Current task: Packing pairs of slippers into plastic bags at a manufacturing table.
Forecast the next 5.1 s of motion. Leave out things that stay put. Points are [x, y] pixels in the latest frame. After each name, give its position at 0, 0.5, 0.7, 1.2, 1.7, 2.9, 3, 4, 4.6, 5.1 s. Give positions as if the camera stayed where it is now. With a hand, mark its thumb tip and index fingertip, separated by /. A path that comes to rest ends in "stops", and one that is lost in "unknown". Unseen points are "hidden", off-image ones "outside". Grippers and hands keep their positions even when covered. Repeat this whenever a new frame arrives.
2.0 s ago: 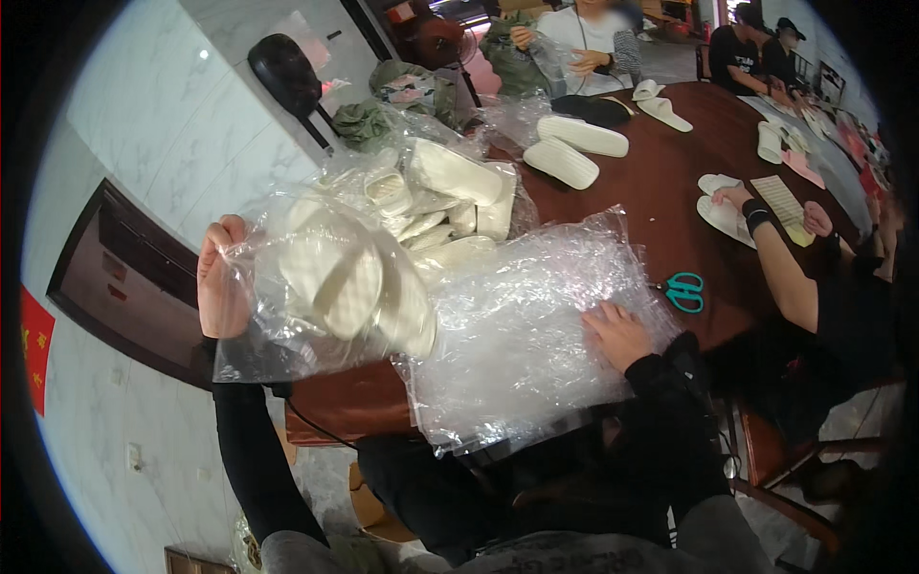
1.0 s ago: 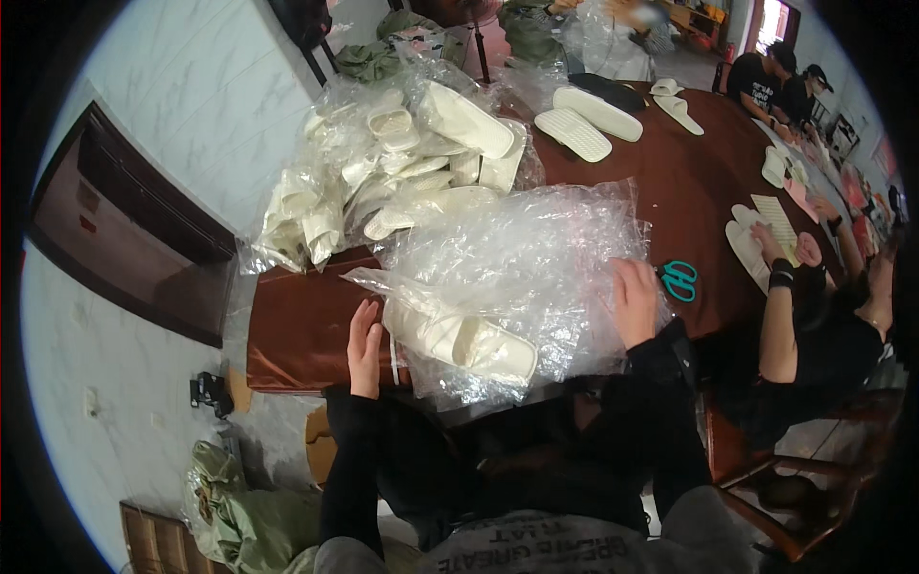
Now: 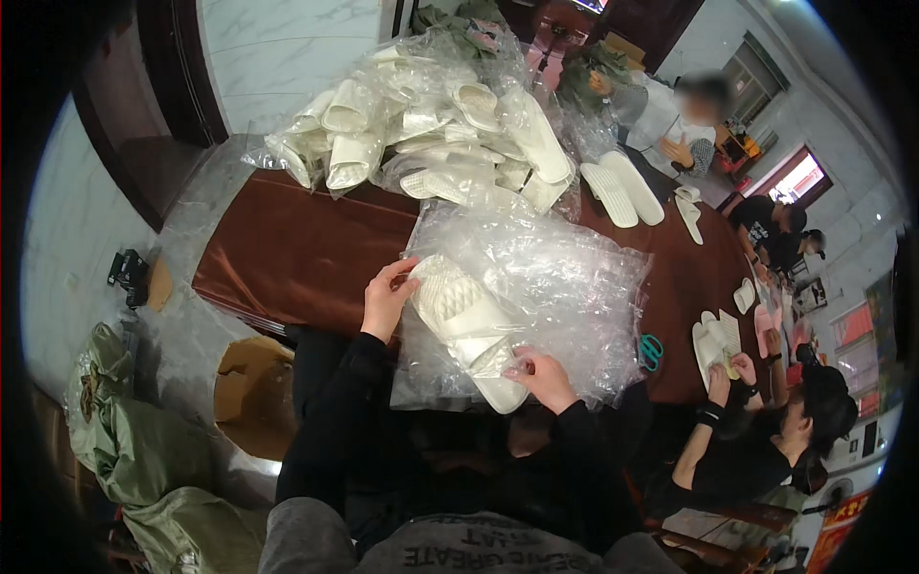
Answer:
pair of white slippers: [468, 330] [477, 332] [538, 314] [597, 329] [595, 322] [579, 328] [581, 329] [533, 278] [529, 278] [494, 273]
clear plastic bag: [503, 313] [512, 307] [514, 302] [524, 307] [524, 305] [518, 308] [520, 309] [513, 310] stops
left hand: [416, 282]/[415, 260] [426, 280]/[433, 263] [403, 274]/[403, 259] [452, 307]/[456, 302] [478, 305]/[483, 304] [460, 330]/[465, 326] [460, 329]/[463, 324] [447, 315]/[439, 320] [408, 354]/[409, 338] [466, 348]/[475, 318]
right hand: [508, 373]/[517, 357] [515, 366]/[515, 348] [578, 344]/[576, 330] [628, 353]/[626, 345] [625, 350]/[624, 347] [608, 357]/[608, 351] [612, 358]/[612, 352] [554, 308]/[568, 291] [552, 307]/[567, 293] [540, 308]/[546, 285]

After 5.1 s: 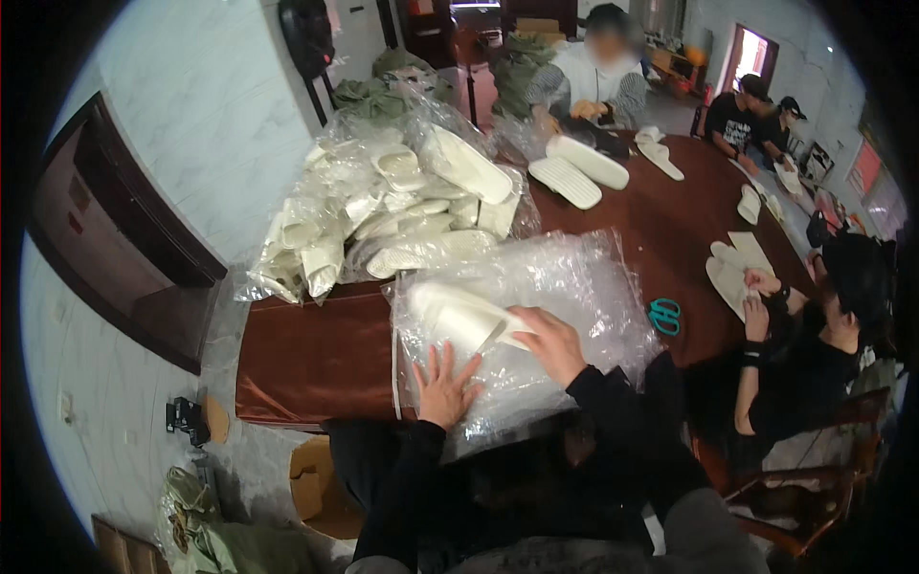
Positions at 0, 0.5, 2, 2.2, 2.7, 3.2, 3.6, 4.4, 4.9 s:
pair of white slippers: [467, 317] [497, 333] [633, 282] [657, 259] [655, 269] [663, 267] [700, 251] [694, 202] [708, 242]
left hand: [481, 389]/[478, 359] [477, 391]/[462, 360] [481, 386]/[458, 352] [483, 387]/[461, 354] [480, 386]/[458, 351] [476, 388]/[453, 350] [469, 392]/[447, 352] stops
right hand: [522, 330]/[518, 307] [530, 352]/[531, 329] [665, 307]/[632, 299] [682, 283]/[652, 276] [676, 291]/[643, 286] [650, 286]/[641, 292] [675, 272]/[681, 278] [697, 221]/[703, 228] [693, 304]/[695, 291]

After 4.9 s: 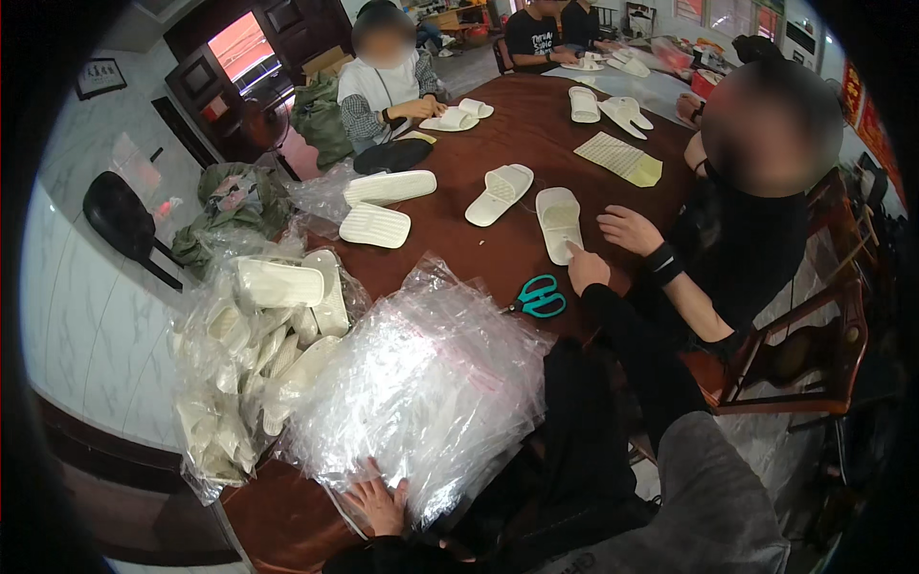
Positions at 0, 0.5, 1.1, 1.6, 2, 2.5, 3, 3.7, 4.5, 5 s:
pair of white slippers: [528, 210] [603, 204] stops
left hand: [407, 483]/[366, 463] [406, 484]/[365, 464] [403, 480]/[366, 459] [405, 481]/[365, 461] [381, 489]/[355, 465] [310, 457]/[304, 450] unknown
right hand: [574, 255]/[569, 240] [477, 255]/[472, 235] [442, 454]/[442, 434] [410, 471]/[388, 438] [410, 474]/[391, 439] unknown

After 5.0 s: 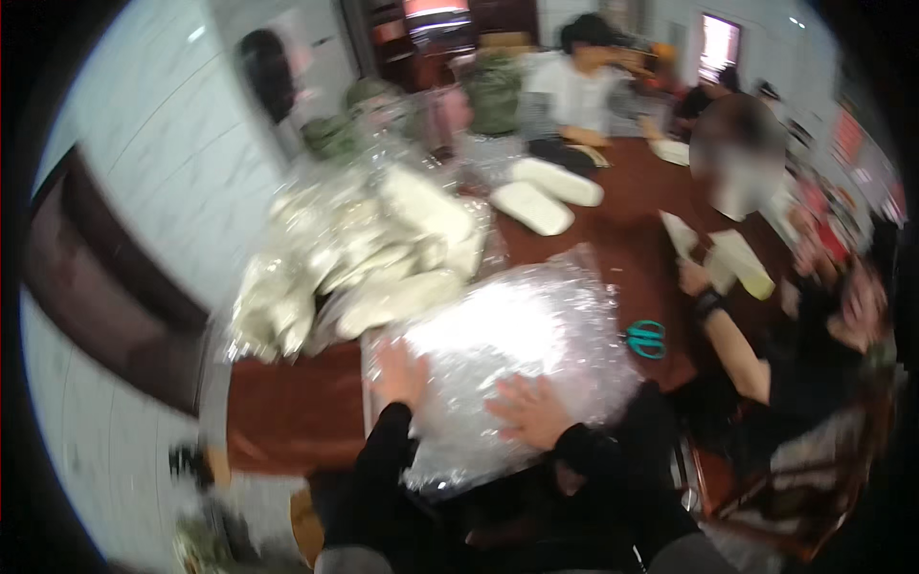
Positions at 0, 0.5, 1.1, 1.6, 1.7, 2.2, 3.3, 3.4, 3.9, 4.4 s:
pair of white slippers: [399, 301] [387, 308] [310, 360] [399, 333] [398, 352] [423, 412] [446, 405] [448, 400] [434, 409] [446, 411]
clear plastic bag: [395, 298] [376, 309] [300, 297] [328, 280] [325, 290] [455, 411] [490, 395] [491, 387] [486, 397] [488, 394]
left hand: [419, 363]/[394, 343] [330, 308]/[323, 306] [239, 143]/[247, 129] [192, 165]/[199, 184] [213, 153]/[216, 180] [376, 392]/[367, 366] [400, 417]/[385, 408] [401, 415]/[386, 405] [396, 417]/[381, 409] [394, 419]/[385, 412]
right hand: [500, 442]/[484, 410] [503, 439]/[488, 406] [496, 434]/[481, 402] [489, 437]/[477, 404] [488, 436]/[475, 403] [493, 431]/[485, 412] [533, 381]/[529, 384] [551, 350]/[541, 350] [481, 403]/[445, 386] [464, 390]/[455, 365]

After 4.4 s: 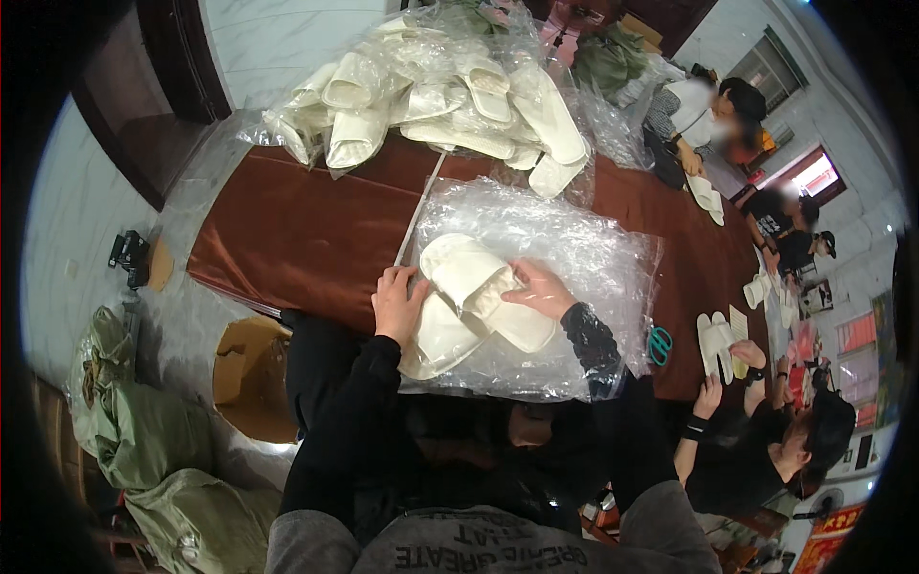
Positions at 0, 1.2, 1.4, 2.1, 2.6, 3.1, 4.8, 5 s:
pair of white slippers: [471, 304] [520, 328] [527, 328] [597, 300] [671, 318] [630, 271] [685, 285] [685, 285]
clear plastic bag: [514, 311] [534, 339] [524, 326] [491, 302] [518, 285] stops
left hand: [425, 284]/[415, 272] [440, 254]/[430, 239] [449, 234]/[444, 243] [461, 285]/[461, 248] [464, 293]/[461, 260] [480, 296]/[475, 262] [487, 84]/[482, 88] [481, 51]/[485, 54]
right hand: [509, 295]/[510, 267] [571, 325]/[571, 296] [576, 334]/[572, 301] [610, 373]/[623, 350] [673, 338]/[680, 334] [637, 293]/[645, 299] [554, 327]/[552, 305] [554, 325]/[550, 302]

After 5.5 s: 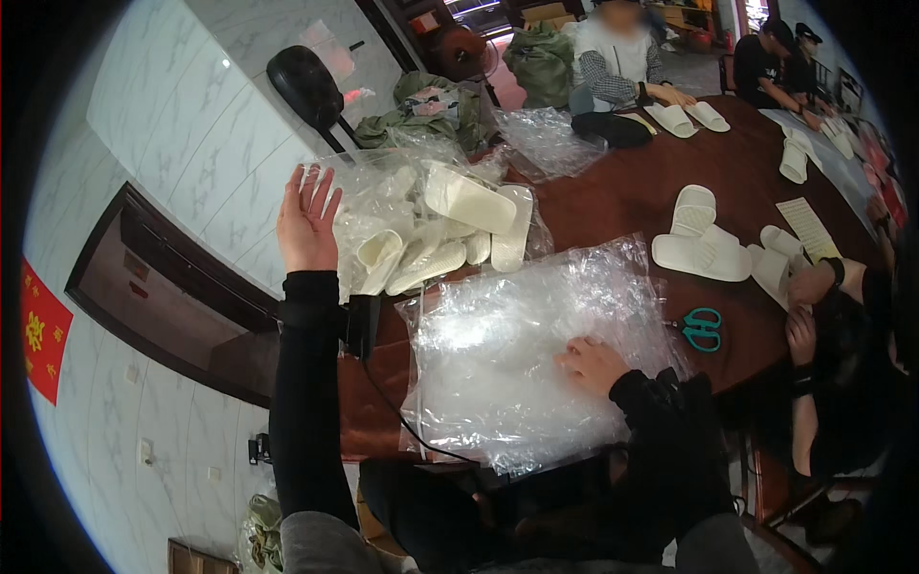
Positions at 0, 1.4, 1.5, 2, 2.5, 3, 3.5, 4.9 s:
pair of white slippers: [402, 208] [492, 366] [492, 366] [498, 346] [498, 345] [479, 362] [557, 372] [506, 372]
clear plastic bag: [402, 201] [520, 374] [518, 376] [515, 364] [524, 364] [510, 371] [516, 361] [508, 380]
left hand: [287, 186]/[302, 167] [462, 417]/[463, 406] [463, 414]/[464, 404] [476, 413]/[472, 399] [485, 411]/[478, 389] [479, 409]/[473, 391] [413, 390]/[441, 385] [484, 391]/[460, 365]
right hand: [572, 373]/[558, 360] [619, 423]/[615, 420] [585, 437]/[576, 427] [537, 365]/[547, 351] [522, 363]/[535, 346] [507, 371]/[511, 355] [601, 362]/[583, 351] [558, 367]/[565, 340]

